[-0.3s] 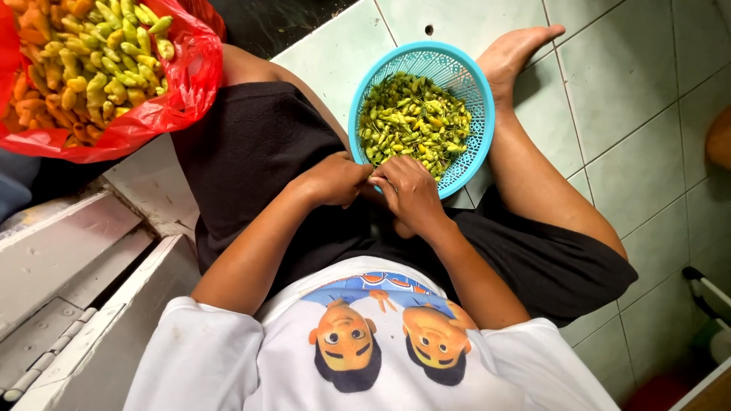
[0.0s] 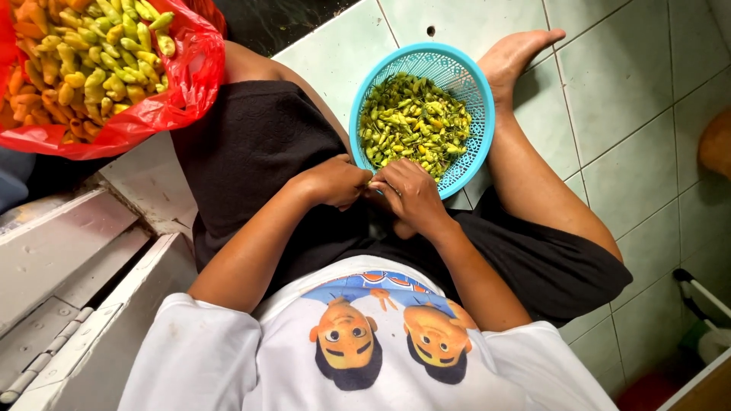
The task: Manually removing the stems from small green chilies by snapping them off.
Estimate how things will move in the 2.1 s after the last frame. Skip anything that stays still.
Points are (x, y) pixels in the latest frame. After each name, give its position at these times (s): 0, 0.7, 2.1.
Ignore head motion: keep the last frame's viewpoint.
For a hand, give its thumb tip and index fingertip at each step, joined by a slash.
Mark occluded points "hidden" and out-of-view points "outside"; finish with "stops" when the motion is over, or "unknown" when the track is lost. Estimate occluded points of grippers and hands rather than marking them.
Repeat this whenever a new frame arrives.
left hand: (356, 191)/(356, 201) (360, 173)/(367, 181) (367, 168)/(377, 163)
right hand: (371, 183)/(376, 183) (406, 126)/(415, 118) (377, 160)/(382, 160)

